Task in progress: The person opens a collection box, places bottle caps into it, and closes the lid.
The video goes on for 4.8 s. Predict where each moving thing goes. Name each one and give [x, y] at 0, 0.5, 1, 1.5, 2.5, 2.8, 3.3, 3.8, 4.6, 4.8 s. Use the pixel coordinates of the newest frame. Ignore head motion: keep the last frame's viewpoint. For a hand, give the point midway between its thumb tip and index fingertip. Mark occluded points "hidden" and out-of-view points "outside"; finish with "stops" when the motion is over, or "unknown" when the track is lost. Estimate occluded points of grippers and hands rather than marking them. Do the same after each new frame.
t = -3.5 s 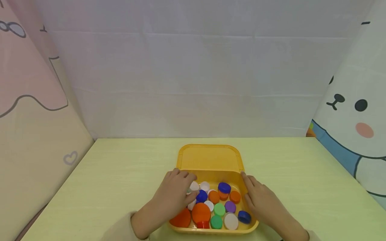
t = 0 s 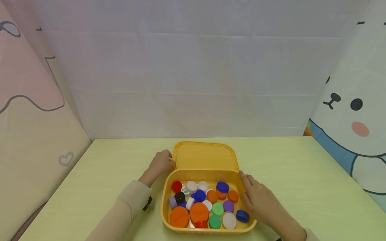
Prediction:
yellow plastic box lid: [205, 157] [205, 157] [201, 154] [199, 149] [202, 142] [204, 142] [206, 141] [208, 142] [209, 153] [210, 159]
left hand: [171, 162] [171, 159] [169, 156] [167, 153] [167, 144] [168, 144] [168, 144] [168, 145] [168, 157] [168, 163]
right hand: [240, 182] [240, 182] [239, 182] [240, 182] [242, 159] [245, 145] [241, 143] [244, 145] [249, 160] [250, 164]

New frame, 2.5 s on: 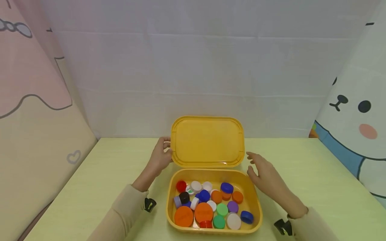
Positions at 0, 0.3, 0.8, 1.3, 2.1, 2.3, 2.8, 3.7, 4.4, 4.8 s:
yellow plastic box lid: [207, 142] [209, 142] [211, 142] [213, 142] [214, 154] [215, 159] [214, 184] [214, 197] stops
left hand: [172, 144] [173, 144] [173, 144] [173, 145] [173, 156] [173, 163] [171, 179] [170, 189] [181, 186] [184, 191]
right hand: [247, 160] [250, 146] [246, 144] [249, 146] [254, 161] [255, 165] [250, 184] [254, 192] [243, 184] [244, 184]

